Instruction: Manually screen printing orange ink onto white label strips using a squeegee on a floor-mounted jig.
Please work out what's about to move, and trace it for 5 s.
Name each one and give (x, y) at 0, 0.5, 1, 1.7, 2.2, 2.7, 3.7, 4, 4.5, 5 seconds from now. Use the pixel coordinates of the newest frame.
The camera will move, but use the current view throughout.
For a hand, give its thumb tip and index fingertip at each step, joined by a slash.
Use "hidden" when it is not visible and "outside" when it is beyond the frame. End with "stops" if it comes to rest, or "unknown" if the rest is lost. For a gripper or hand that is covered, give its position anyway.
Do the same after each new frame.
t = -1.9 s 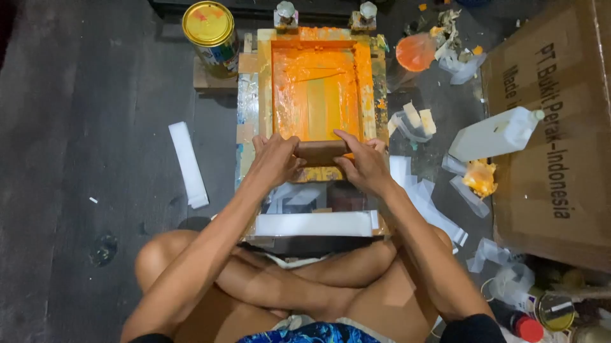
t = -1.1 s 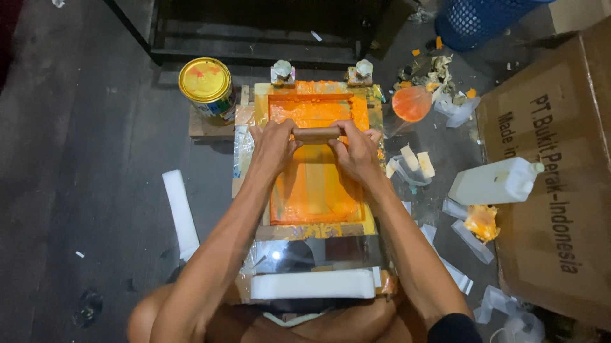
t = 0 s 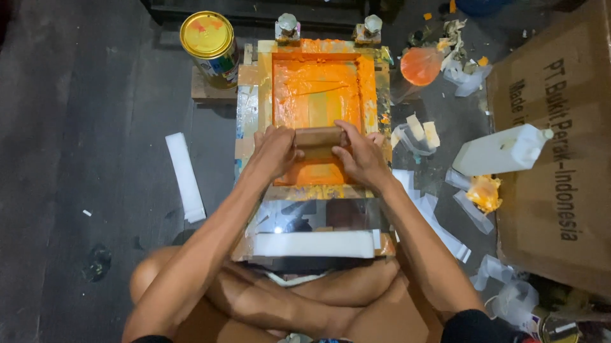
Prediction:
wooden squeegee: (318, 139) (320, 103) (319, 154) (318, 139) (320, 99) (319, 167) (318, 99) (320, 124) (319, 164) (319, 143)
left hand: (292, 154)/(293, 150) (298, 117)/(297, 110) (294, 159)/(298, 152) (293, 154)/(294, 148) (298, 111)/(299, 104) (292, 168)/(298, 159) (296, 112)/(296, 105) (299, 126)/(300, 122) (291, 173)/(294, 168) (294, 159)/(294, 149)
right hand: (335, 149)/(336, 123) (337, 112)/(338, 91) (345, 154)/(338, 145) (336, 149)/(337, 124) (336, 108)/(336, 92) (343, 166)/(336, 157) (338, 107)/(338, 87) (336, 125)/(337, 117) (342, 170)/(337, 155) (339, 153)/(338, 128)

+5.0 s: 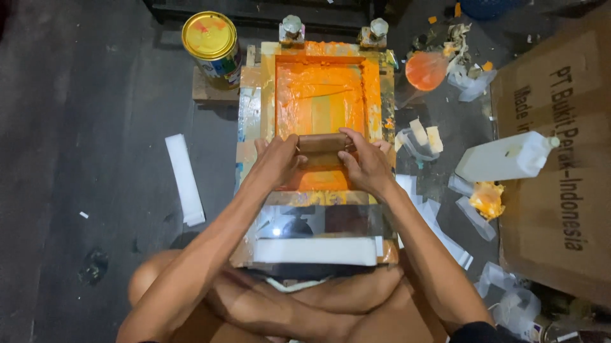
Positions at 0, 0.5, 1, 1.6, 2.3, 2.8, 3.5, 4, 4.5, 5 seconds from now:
wooden squeegee: (323, 145) (322, 106) (326, 163) (374, 140) (378, 145) stops
wooden printing screen with orange ink: (321, 122) (321, 122) (321, 122) (321, 122) (321, 122) (321, 122) (335, 77) (337, 77) (329, 104) (320, 110)
translucent white label strip: hidden hidden hidden hidden hidden hidden (324, 156) (313, 166) (334, 219) (300, 201)
left hand: (297, 161)/(298, 151) (301, 112)/(301, 104) (295, 183)/(305, 152) (302, 174)/(282, 144) (294, 198)/(263, 153) (289, 194)/(266, 160) (281, 132)/(246, 95) (285, 133)/(249, 97) (289, 190)/(262, 155) (257, 183)/(245, 160)
right hand: (343, 155)/(342, 131) (340, 110)/(340, 96) (353, 164)/(346, 155) (379, 156)/(391, 149) (381, 162)/(394, 157) (392, 184)/(398, 176) (332, 209)/(331, 189) (327, 213)/(329, 207) (364, 210)/(363, 190) (336, 183)/(337, 161)

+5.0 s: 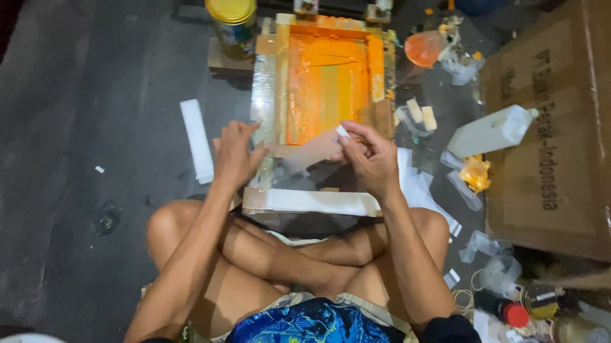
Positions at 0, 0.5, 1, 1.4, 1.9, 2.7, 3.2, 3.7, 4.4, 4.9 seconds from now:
stack of white label strips: (322, 202) (322, 202) (322, 202) (322, 202) (322, 202) (322, 202) (322, 202) (307, 204) (309, 204) (318, 195)
translucent white label strip: (313, 151) (171, 116) (183, 128) (198, 140) (199, 145) (200, 144) (190, 140) stops
left hand: (269, 148)/(260, 127) (184, 127)/(189, 132) (190, 140)/(195, 144) (201, 154)/(203, 157) (201, 161)/(196, 160) (207, 162)/(204, 161) (189, 146)/(183, 142) (288, 206)/(287, 186) (284, 216)/(288, 195) (296, 197)/(294, 191)
right hand: (343, 141)/(344, 123) (180, 160)/(174, 152) (200, 156)/(214, 144) (217, 166)/(219, 166) (217, 172)/(220, 169) (217, 174)/(216, 163) (215, 159)/(216, 150) (325, 189)/(323, 180) (330, 217)/(326, 191) (345, 196)/(345, 195)

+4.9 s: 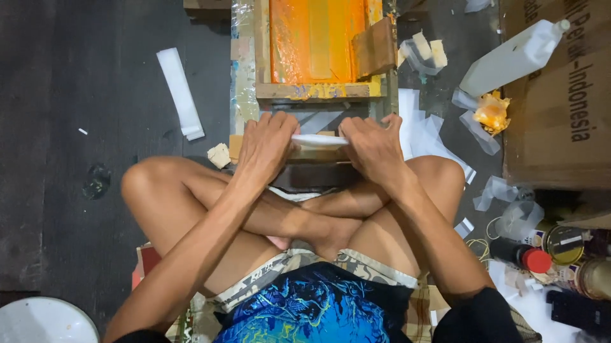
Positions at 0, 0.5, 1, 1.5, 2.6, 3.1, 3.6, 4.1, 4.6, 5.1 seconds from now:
wooden printing screen with orange ink: (319, 38) (319, 38) (319, 38) (319, 38) (319, 38) (319, 38) (319, 38) (321, 5) outside outside
translucent white label strip: hidden hidden hidden hidden hidden (339, 116) (352, 100) (352, 83) (339, 51) (321, 10)
left hand: (294, 142)/(291, 135) (287, 144)/(287, 132) (284, 140)/(279, 127) (275, 140)/(271, 123) (276, 138)/(272, 140) (285, 120)/(285, 120) (268, 102)/(244, 77) (267, 81)/(251, 62) (264, 26)/(247, 5) outside
right hand: (349, 140)/(348, 137) (367, 150)/(371, 123) (365, 149)/(367, 134) (366, 149)/(373, 126) (366, 149)/(375, 129) (379, 137)/(381, 130) (399, 117)/(397, 110) (393, 117)/(387, 108) (349, 119)/(349, 113) (326, 110)/(326, 96)

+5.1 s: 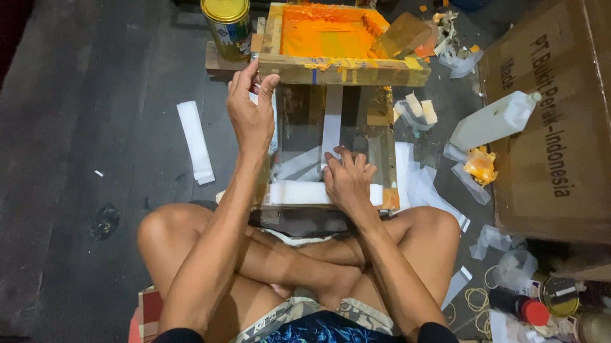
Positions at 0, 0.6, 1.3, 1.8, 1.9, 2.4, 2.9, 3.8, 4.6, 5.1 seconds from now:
wooden printing screen with orange ink: (336, 41) (335, 37) (334, 52) (322, 75) (322, 68) (325, 70) (321, 82) stops
translucent white label strip: (332, 122) (322, 109) (318, 145) (318, 145) (318, 145) (318, 145) hidden hidden hidden hidden
left hand: (279, 77)/(260, 60) (279, 77)/(261, 59) (277, 99)/(261, 81) (274, 144)/(262, 129) (274, 133)/(261, 118) (277, 133)/(264, 120) (277, 154)/(265, 139) (303, 210)/(308, 183) (260, 185)/(285, 168) (282, 206)/(288, 181)
right hand: (328, 168)/(327, 155) (327, 160)/(322, 143) (330, 172)/(322, 163) (326, 175)/(320, 163) (320, 174)/(316, 158) (333, 175)/(321, 164) (331, 177)/(320, 171) (340, 207)/(331, 181) (378, 177)/(361, 170) (354, 206)/(358, 178)

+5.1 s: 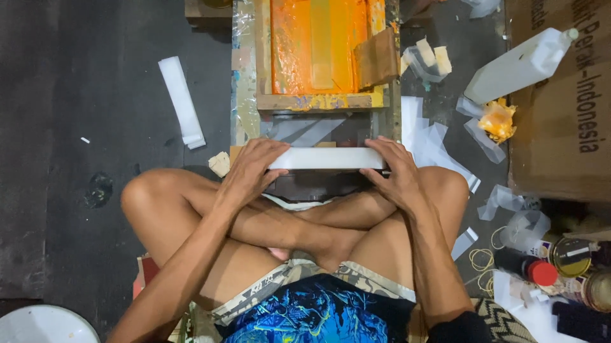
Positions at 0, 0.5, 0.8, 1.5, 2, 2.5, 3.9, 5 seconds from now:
wooden squeegee: (377, 59) (377, 59) (377, 59) (337, 2) (329, 79) (333, 65) (333, 49) (331, 76)
left hand: (285, 172)/(291, 146) (292, 172)/(288, 138) (277, 79)/(264, 67) (284, 45)/(274, 43) (282, 50)/(270, 46) (285, 47)/(269, 40) (310, 79)/(309, 71) (313, 95)/(307, 92)
right hand: (360, 172)/(365, 142) (359, 172)/(370, 134) (394, 106)/(413, 92) (338, 30)/(332, 13) (342, 97)/(333, 85) (345, 89)/(346, 67) (345, 74)/(347, 42) (342, 99)/(346, 83)

